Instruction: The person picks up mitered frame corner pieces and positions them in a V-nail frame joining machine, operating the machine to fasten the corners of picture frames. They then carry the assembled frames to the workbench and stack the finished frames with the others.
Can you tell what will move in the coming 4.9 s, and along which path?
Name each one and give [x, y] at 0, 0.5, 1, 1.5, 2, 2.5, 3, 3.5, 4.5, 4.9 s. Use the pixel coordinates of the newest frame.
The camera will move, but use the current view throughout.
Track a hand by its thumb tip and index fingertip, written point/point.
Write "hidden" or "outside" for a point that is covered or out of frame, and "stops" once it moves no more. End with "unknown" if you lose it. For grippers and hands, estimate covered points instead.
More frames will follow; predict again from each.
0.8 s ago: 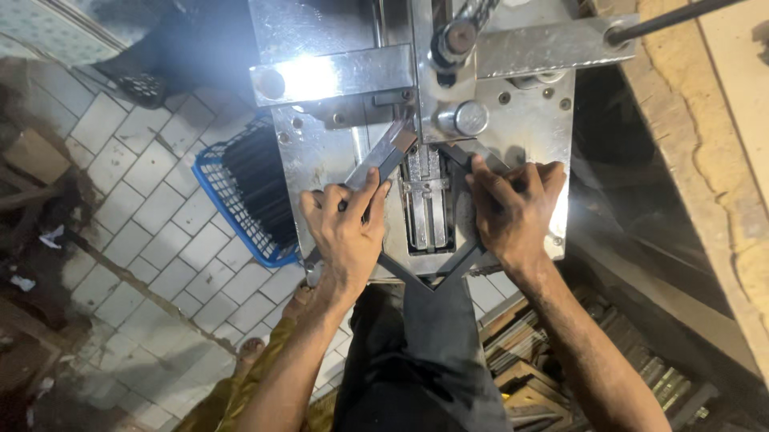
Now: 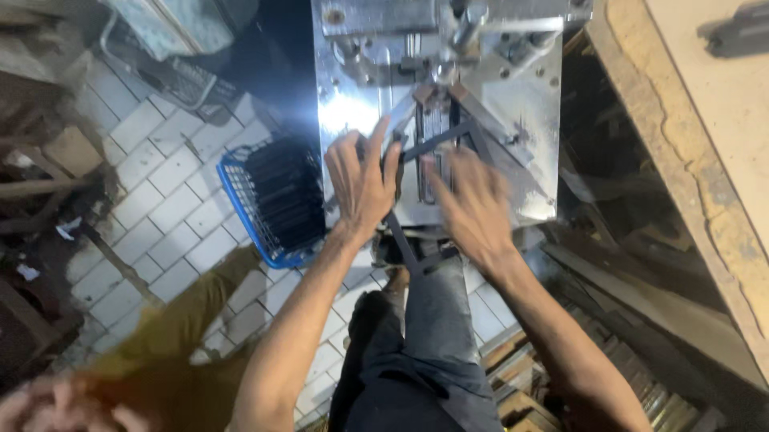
black picture frame: [437, 198] [450, 211] [437, 172] [435, 178] [435, 179] [435, 179] [431, 173] [433, 218] outside outside
left hand: [398, 150]/[385, 120] [383, 204]/[373, 182] [393, 158]/[387, 141] [401, 157]/[394, 139] [402, 159]/[393, 143] [403, 155]/[396, 136] [402, 146]/[388, 120] [393, 237]/[394, 235] outside outside
right hand: [450, 191]/[431, 160] [497, 189]/[513, 174] [482, 152]/[486, 136] [478, 162]/[480, 144] [482, 165]/[484, 145] [476, 155]/[479, 142] [472, 145]/[478, 125] [488, 224]/[506, 205] outside outside

